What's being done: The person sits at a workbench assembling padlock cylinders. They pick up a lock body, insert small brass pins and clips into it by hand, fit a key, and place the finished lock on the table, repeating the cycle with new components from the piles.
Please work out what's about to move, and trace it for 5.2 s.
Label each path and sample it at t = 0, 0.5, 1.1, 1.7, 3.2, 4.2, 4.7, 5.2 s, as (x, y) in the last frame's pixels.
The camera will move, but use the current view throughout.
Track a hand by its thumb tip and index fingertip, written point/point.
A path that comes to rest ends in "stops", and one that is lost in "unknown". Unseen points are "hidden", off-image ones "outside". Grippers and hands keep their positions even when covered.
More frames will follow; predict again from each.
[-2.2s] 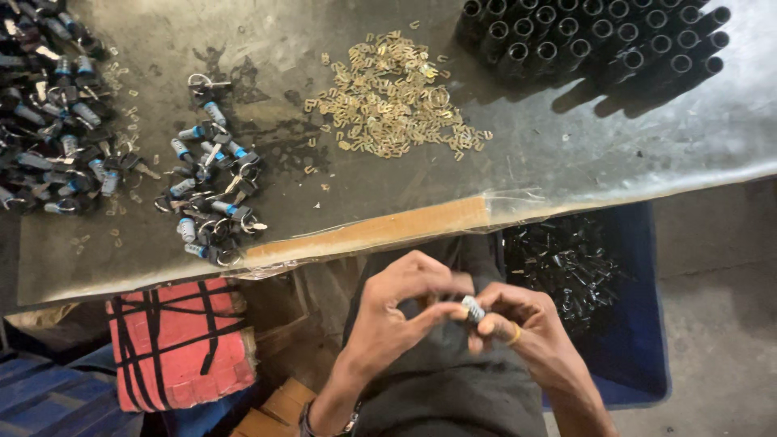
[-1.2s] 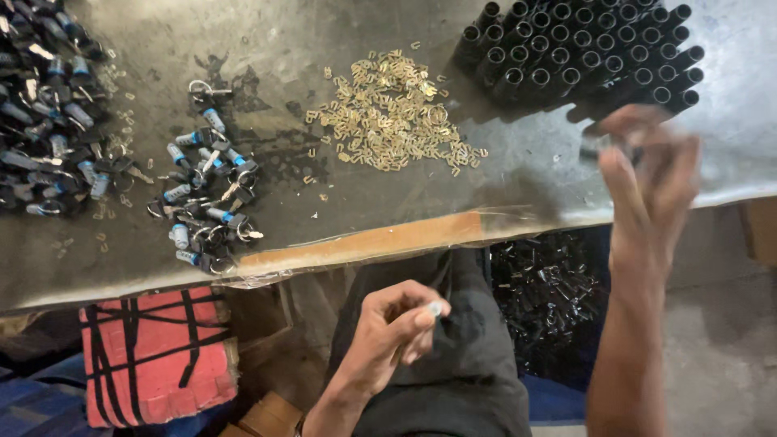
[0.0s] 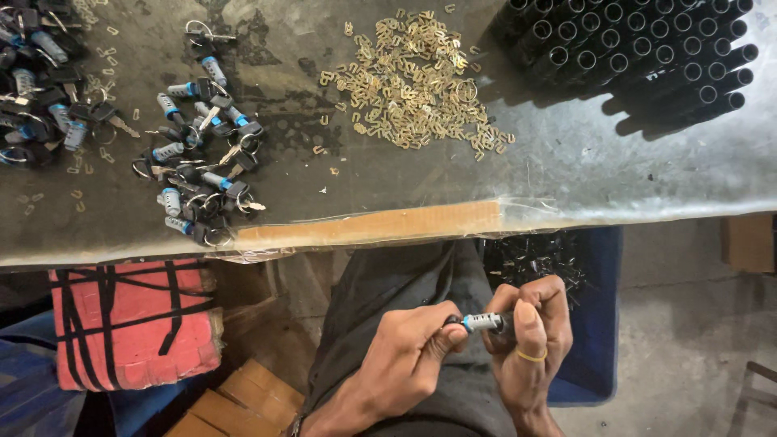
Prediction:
silver lock cylinder with keys: (237, 118) (237, 118) (367, 201) (464, 264) (451, 291) (459, 295) (456, 321) (434, 311)
left hand: (466, 329)/(449, 338) (473, 348)/(462, 341) (280, 139)/(260, 113) (380, 228)/(369, 197) (437, 291)/(434, 282) (446, 301)/(447, 288) (457, 331)/(463, 312) (437, 318)/(433, 312)
right hand: (528, 303)/(524, 309) (495, 303)/(498, 317) (556, 283)/(559, 267) (453, 265)/(435, 263) (459, 301)/(443, 297) (461, 306)/(450, 304) (455, 331)/(453, 320) (575, 84)/(608, 67)

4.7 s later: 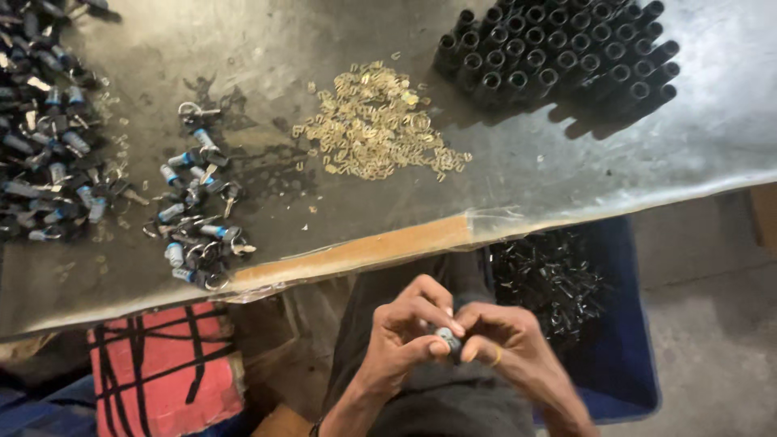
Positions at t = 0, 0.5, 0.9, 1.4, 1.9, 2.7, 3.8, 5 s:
silver lock cylinder with keys: (447, 337) (424, 330) (426, 286) (429, 306) (448, 317) (469, 333) (529, 317) hidden
silver lock cylinder with keys: (203, 176) (203, 176) (203, 176) (203, 176) (203, 176) (203, 176) (203, 176) (464, 322)
black tubular lock body: (540, 86) (554, 85) (588, 172) (492, 291) (477, 312) (496, 330) (555, 326) hidden
left hand: (446, 347)/(452, 327) (428, 337)/(426, 331) (415, 288)/(441, 274) (405, 311)/(427, 336) (429, 323)/(449, 354) (445, 349)/(437, 347) (413, 318)/(410, 308) (365, 216)/(392, 184)
right hand: (454, 349)/(453, 339) (533, 92)/(559, 71) (600, 176)/(629, 165) (512, 310)/(497, 277) (514, 312)/(491, 299) (507, 317)/(508, 317) (571, 290)/(558, 302) (474, 332)/(456, 320)

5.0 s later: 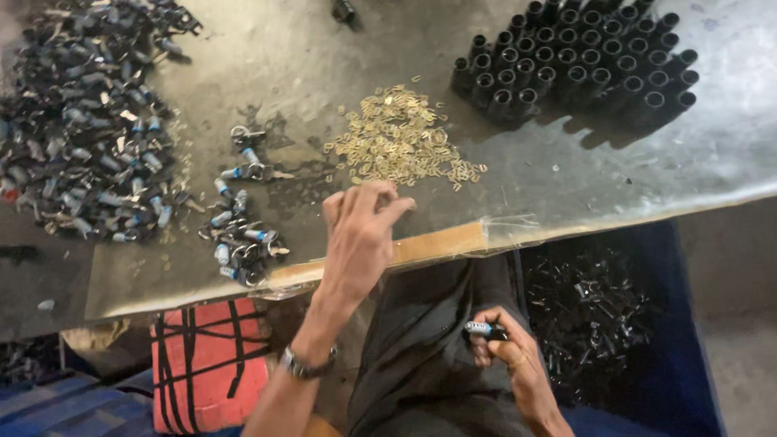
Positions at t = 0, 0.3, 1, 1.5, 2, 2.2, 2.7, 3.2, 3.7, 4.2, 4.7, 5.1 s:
silver lock cylinder with keys: (480, 329) (477, 311) (478, 305) (484, 308) (472, 311) (479, 313) (460, 310) (459, 313) (406, 303) (404, 288) (423, 292) (446, 315)
black tubular lock body: (522, 106) (522, 106) (522, 106) (522, 106) (522, 106) (522, 106) (522, 106) (522, 106) (522, 106) (552, 125) (516, 319) (507, 325)
left hand: (381, 221)/(406, 190) (421, 245)/(408, 200) (446, 312)/(446, 293) (448, 313)/(452, 302) (456, 314)/(449, 305) (448, 319)/(442, 306) (446, 316)/(440, 306) (448, 320)/(441, 301) (404, 308)/(410, 304) (399, 293)/(409, 291) (412, 302)/(440, 315) (441, 329)/(462, 361)
right hand: (494, 342)/(475, 329) (481, 324)/(475, 312) (491, 317)/(474, 303) (491, 316)/(470, 314) (492, 319)/(472, 324) (495, 314)/(480, 310) (476, 326)/(476, 315) (474, 332)/(476, 319) (533, 154)/(542, 141) (552, 119)/(574, 106) (551, 300)/(534, 300) (533, 297)/(532, 310)

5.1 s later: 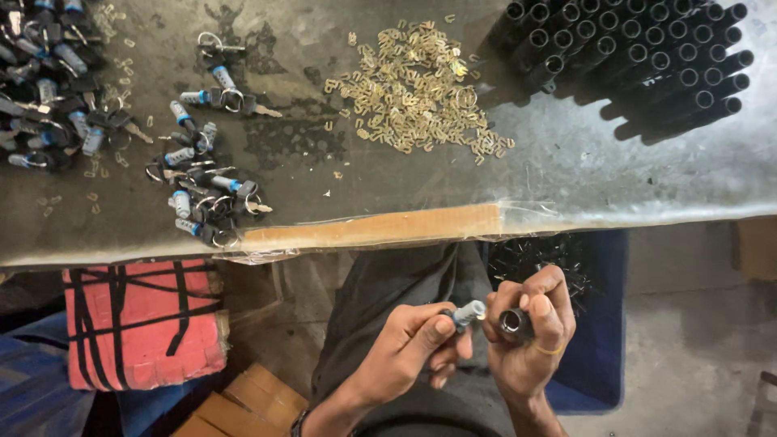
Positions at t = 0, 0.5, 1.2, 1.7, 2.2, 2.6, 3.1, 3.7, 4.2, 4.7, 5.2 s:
silver lock cylinder with keys: (226, 183) (226, 183) (226, 183) (302, 192) (425, 262) (500, 303) (489, 277) (461, 280) (472, 288) (472, 308) (450, 297)
left hand: (446, 321)/(459, 352) (466, 333)/(442, 338) (325, 259)/(335, 233) (306, 204)/(307, 188) (401, 273)/(399, 261) (370, 203)/(396, 158) (390, 204)/(401, 178) (401, 287)/(400, 278) (437, 301)/(440, 287) (437, 312)/(435, 307) (434, 303)/(428, 295)
right hand: (546, 296)/(535, 306) (524, 297)/(519, 306) (581, 292)/(579, 294) (467, 297)/(458, 287) (429, 278)/(418, 246) (492, 314)/(481, 291) (491, 286)/(467, 280) (462, 296)/(450, 287) (481, 293)/(452, 288) (476, 318)/(449, 307) (454, 306)/(453, 300)

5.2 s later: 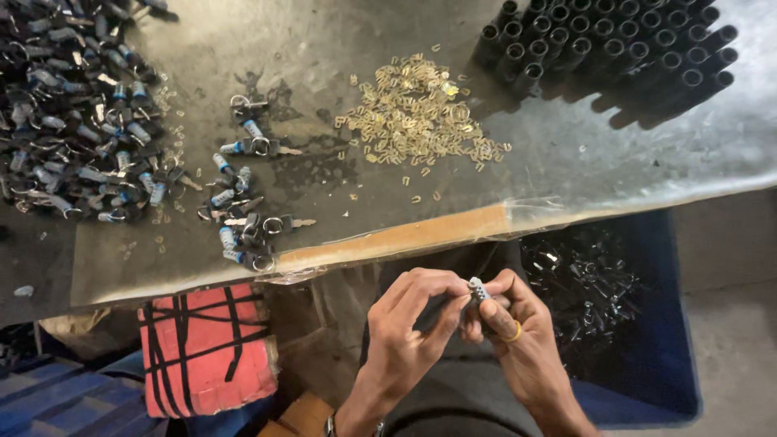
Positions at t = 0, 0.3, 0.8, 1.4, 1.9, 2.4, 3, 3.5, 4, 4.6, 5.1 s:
silver lock cylinder with keys: (478, 291) (472, 306) (451, 303) (401, 250) (431, 261) (497, 285) (512, 302) (519, 311) (516, 316) (519, 316) (444, 259)
black tubular lock body: (527, 81) (527, 81) (527, 81) (537, 84) (554, 263) (526, 291) (546, 303) (546, 312) (544, 313) (553, 315) (583, 295)
left hand: (463, 298)/(454, 289) (457, 310)/(449, 304) (450, 307)/(453, 290) (404, 256)/(410, 246) (418, 273)/(442, 297) (485, 296)/(480, 317) (499, 317)/(484, 313) (497, 317)/(487, 333) (504, 328)/(481, 329) (493, 326)/(487, 331) (431, 273)/(443, 250)
right hand: (486, 303)/(486, 299) (478, 316)/(482, 312) (446, 326)/(461, 297) (523, 94)/(553, 79) (557, 275)/(558, 251) (550, 280)/(546, 275) (543, 281)/(545, 291) (570, 287)/(540, 304) (567, 294)/(544, 305) (579, 302)/(543, 310) (552, 286)/(554, 268)

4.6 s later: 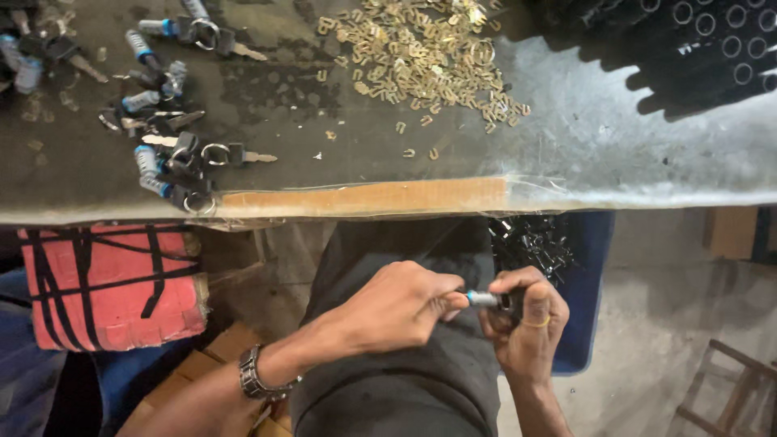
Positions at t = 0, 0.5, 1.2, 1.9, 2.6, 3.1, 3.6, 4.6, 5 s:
silver lock cylinder with keys: (481, 299) (423, 237) (385, 148) stops
black tubular lock body: (515, 302) (556, 294) (510, 246) (529, 278) (538, 277) (530, 286) (519, 296) (528, 284) (505, 279)
small pronged silver metal insert: hidden hidden (501, 242) (502, 273) (502, 275) (502, 286) (508, 297) hidden hidden
left hand: (452, 306)/(445, 310) (407, 253)/(424, 227) (474, 263)/(474, 234) (495, 280)/(494, 260) (491, 270)/(495, 271) (491, 301)/(490, 284) (498, 311)/(503, 296) (452, 288)/(447, 237) (347, 187)/(333, 149)
right hand: (545, 295)/(502, 293) (528, 279)/(532, 258) (518, 244)/(500, 236) (515, 284)/(526, 246) (514, 266)/(526, 265) (562, 284)/(540, 279) (545, 289)/(528, 286) (542, 266)/(517, 275) (529, 273)/(495, 269)

